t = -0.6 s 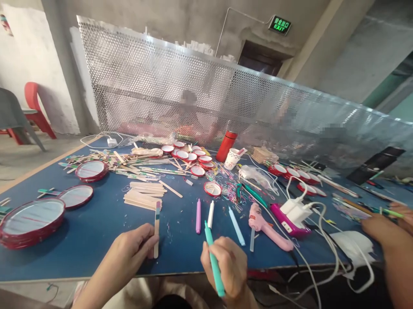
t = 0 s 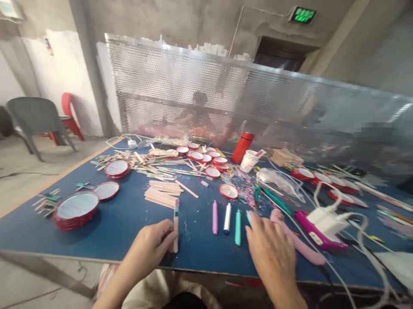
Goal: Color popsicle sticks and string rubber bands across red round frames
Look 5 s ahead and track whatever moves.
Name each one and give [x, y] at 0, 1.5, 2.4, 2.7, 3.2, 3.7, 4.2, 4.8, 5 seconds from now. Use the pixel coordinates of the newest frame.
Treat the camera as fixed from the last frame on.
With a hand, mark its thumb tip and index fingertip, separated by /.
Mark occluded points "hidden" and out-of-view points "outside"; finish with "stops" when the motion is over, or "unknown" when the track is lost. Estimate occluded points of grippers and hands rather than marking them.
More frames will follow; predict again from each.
light blue marker: [249, 217] [185, 253] [188, 249] [185, 249] [189, 251] [188, 250] [186, 252] [188, 252] [189, 254]
right hand: [255, 224]/[249, 214] [186, 241]/[185, 237] [188, 238]/[187, 234] [186, 239]/[185, 236] [187, 240]/[186, 236] [186, 241]/[185, 236] [185, 242]/[184, 239] [186, 241]/[184, 239] [187, 241]/[187, 237]

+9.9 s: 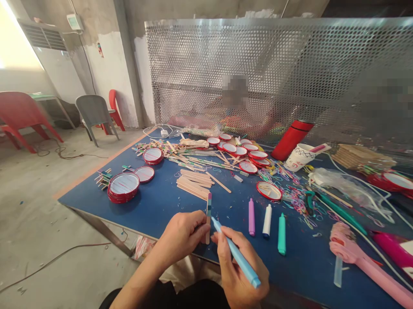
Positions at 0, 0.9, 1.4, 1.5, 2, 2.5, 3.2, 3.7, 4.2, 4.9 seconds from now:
popsicle stick with colored stripes: [208, 217] [210, 215] [210, 215] [209, 216] [209, 216] [210, 214] [210, 212] [208, 217] [208, 220] [197, 209]
light blue marker: [236, 252] [236, 253] [235, 253] [236, 253] [236, 255] [236, 255] [233, 250] [239, 251] [237, 255] [235, 244]
left hand: [208, 224]/[204, 238] [207, 225]/[205, 238] [208, 224]/[206, 238] [207, 224]/[205, 238] [208, 225]/[205, 239] [208, 225]/[205, 240] [209, 225]/[204, 238] [209, 223]/[204, 239] [210, 224]/[202, 239] [208, 213]/[199, 224]
right hand: [222, 236]/[220, 232] [223, 236]/[220, 232] [222, 238]/[219, 234] [223, 237]/[220, 233] [223, 236]/[221, 232] [222, 235]/[220, 230] [220, 236]/[219, 231] [226, 235]/[224, 230] [221, 240]/[220, 233] [234, 237]/[228, 226]

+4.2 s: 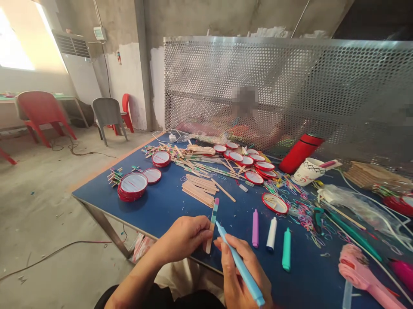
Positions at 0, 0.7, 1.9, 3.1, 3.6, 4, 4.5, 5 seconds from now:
popsicle stick with colored stripes: [212, 225] [198, 211] [202, 216] [202, 223] [195, 217] [208, 216] [222, 214] [227, 212]
light blue marker: [240, 264] [237, 251] [289, 247] [290, 251] stops
left hand: [214, 229]/[206, 244] [213, 218]/[203, 228] [215, 215]/[207, 226] [212, 220]/[208, 229] [214, 209]/[206, 224] [215, 217]/[206, 227] [212, 223]/[214, 234] [213, 222]/[213, 229]
right hand: [224, 246]/[224, 239] [237, 244]/[233, 232] [287, 249]/[291, 235] unknown

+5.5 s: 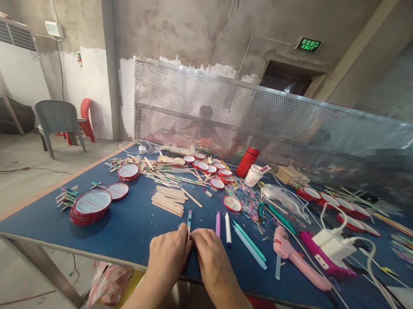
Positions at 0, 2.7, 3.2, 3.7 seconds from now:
right hand: [200, 242]/[188, 238] [213, 174]/[214, 170] [200, 164]/[201, 160] [203, 172]/[203, 160]

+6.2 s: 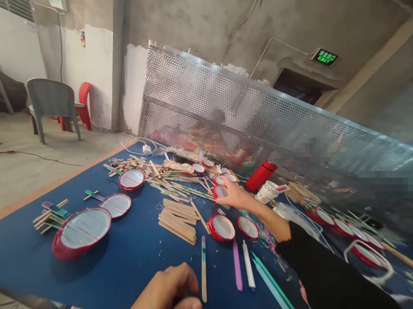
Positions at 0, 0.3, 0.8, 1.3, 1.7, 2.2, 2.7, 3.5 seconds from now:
red round frame: [221, 192] [224, 217] [196, 274] [196, 274] [196, 290] outside outside [200, 303]
thin rubber band: hidden hidden hidden hidden [250, 204] [236, 228] [200, 290] outside
left hand: [209, 299]/[194, 303] [205, 286]/[192, 300] [204, 273]/[191, 279] [200, 266]/[189, 271] [199, 267]/[190, 274] [201, 298]/[194, 280] outside/[191, 306] [193, 273]/[187, 280]
right hand: [216, 199]/[216, 179] [220, 227]/[218, 195] [195, 271]/[197, 225] [254, 206]/[255, 200] [245, 199]/[247, 195] [195, 288]/[195, 298] [209, 268]/[211, 283] outside

